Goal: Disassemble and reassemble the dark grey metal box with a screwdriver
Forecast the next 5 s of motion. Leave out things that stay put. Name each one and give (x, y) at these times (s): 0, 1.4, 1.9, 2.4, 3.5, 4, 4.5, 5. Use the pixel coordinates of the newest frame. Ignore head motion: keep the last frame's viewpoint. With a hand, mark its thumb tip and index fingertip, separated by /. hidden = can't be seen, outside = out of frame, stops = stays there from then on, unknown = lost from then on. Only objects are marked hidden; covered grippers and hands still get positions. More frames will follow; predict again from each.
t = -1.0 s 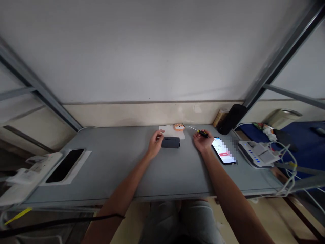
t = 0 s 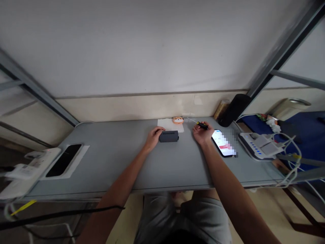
black and yellow screwdriver: (200, 125) (194, 126) (189, 136) (181, 137) (187, 132) (190, 130) (191, 130) (187, 127)
left hand: (161, 130)/(164, 132) (165, 136)/(165, 132) (163, 135)/(164, 135) (163, 136)/(166, 136) (171, 140)/(171, 138) (163, 131)/(163, 133) (162, 128)/(162, 129) (170, 141)/(167, 138)
right hand: (202, 122)/(203, 124) (198, 119)/(199, 123) (185, 127)/(187, 140) (178, 130)/(179, 142) (190, 123)/(187, 130) (196, 122)/(192, 128) (196, 122)/(194, 127) (191, 118)/(188, 126)

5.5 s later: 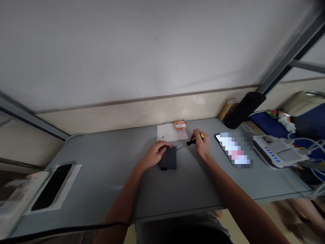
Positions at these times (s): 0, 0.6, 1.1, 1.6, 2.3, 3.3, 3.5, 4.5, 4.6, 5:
black and yellow screwdriver: (191, 142) (187, 151) (190, 149) (193, 146) (193, 145) (197, 138) stops
left hand: (164, 148)/(171, 148) (165, 147)/(172, 149) (173, 153)/(177, 155) (178, 157)/(180, 158) (178, 158)/(180, 159) (166, 143)/(167, 147) (163, 139)/(162, 142) (168, 134)/(166, 135) (166, 134)/(166, 135) (169, 154)/(171, 148)
right hand: (193, 129)/(192, 139) (184, 137)/(186, 149) (188, 134)/(189, 146) (190, 131)/(191, 144) (192, 131)/(192, 142) (201, 127)/(199, 134) stops

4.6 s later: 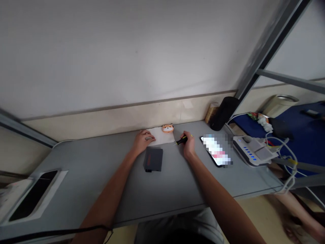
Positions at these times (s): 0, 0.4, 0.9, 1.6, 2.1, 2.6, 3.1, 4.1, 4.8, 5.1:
black and yellow screwdriver: (181, 140) (182, 140) (182, 140) (176, 153) (167, 153) (178, 146) (178, 149) (168, 141) (170, 138) (163, 137)
dark grey metal box: (153, 159) (154, 160) (161, 166) (159, 159) (159, 158) (157, 158) (158, 156) (161, 159) stops
dark grey metal box cover: hidden hidden hidden (162, 158) (163, 157) (170, 155) (175, 154) stops
left hand: (155, 138)/(154, 139) (154, 157)/(157, 151) (158, 156)/(158, 158) (155, 168)/(157, 152) (158, 171)/(158, 147) (156, 168)/(158, 149) (156, 163)/(158, 150) (159, 164)/(162, 157) stops
right hand: (184, 130)/(182, 137) (185, 130)/(183, 136) (184, 130)/(183, 140) (176, 141)/(175, 153) (164, 143)/(165, 154) (178, 135)/(176, 146) (174, 138)/(177, 150) (167, 139)/(170, 138) (173, 130)/(173, 136) (165, 127)/(164, 134)

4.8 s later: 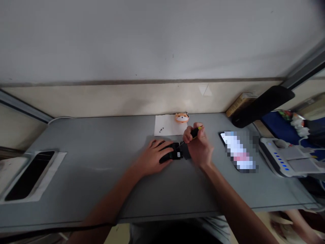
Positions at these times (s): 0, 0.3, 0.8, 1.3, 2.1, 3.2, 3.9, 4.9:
black and yellow screwdriver: (193, 134) (185, 131) (192, 132) (192, 130) (188, 131) (188, 134) (187, 136) (185, 138)
right hand: (201, 125)/(195, 131) (191, 119)/(185, 128) (197, 123)/(195, 131) (199, 120)/(192, 126) (199, 119)/(190, 127) (194, 125)/(188, 132) (193, 128)/(187, 136) (190, 131)/(185, 137)

